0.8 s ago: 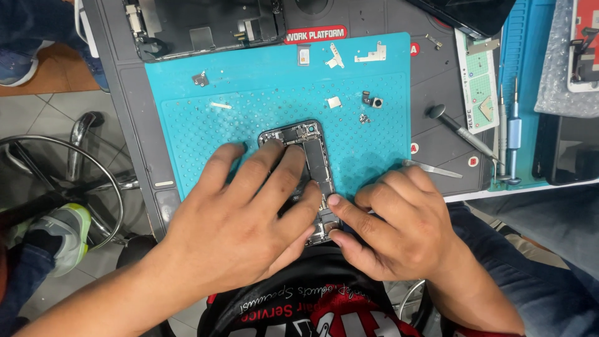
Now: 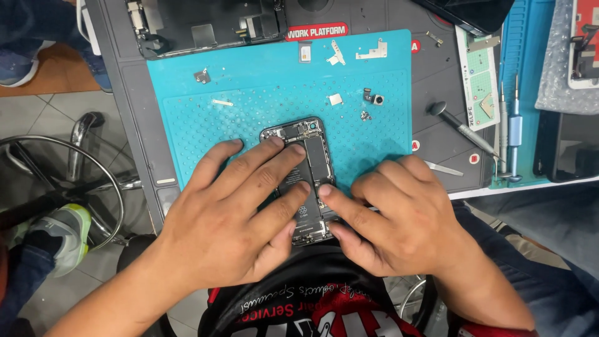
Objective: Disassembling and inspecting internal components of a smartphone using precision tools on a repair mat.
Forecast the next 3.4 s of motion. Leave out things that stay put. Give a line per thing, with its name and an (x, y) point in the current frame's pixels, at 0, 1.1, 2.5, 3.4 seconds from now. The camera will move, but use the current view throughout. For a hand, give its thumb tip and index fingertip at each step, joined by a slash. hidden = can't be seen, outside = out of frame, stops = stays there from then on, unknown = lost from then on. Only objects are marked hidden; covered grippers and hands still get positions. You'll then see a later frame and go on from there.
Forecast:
left hand: (292, 217)/(303, 188) (313, 253)/(298, 193) (327, 249)/(316, 169) (327, 249)/(316, 170)
right hand: (333, 227)/(324, 190) (359, 226)/(351, 204) (338, 239)/(324, 207) (337, 238)/(322, 205)

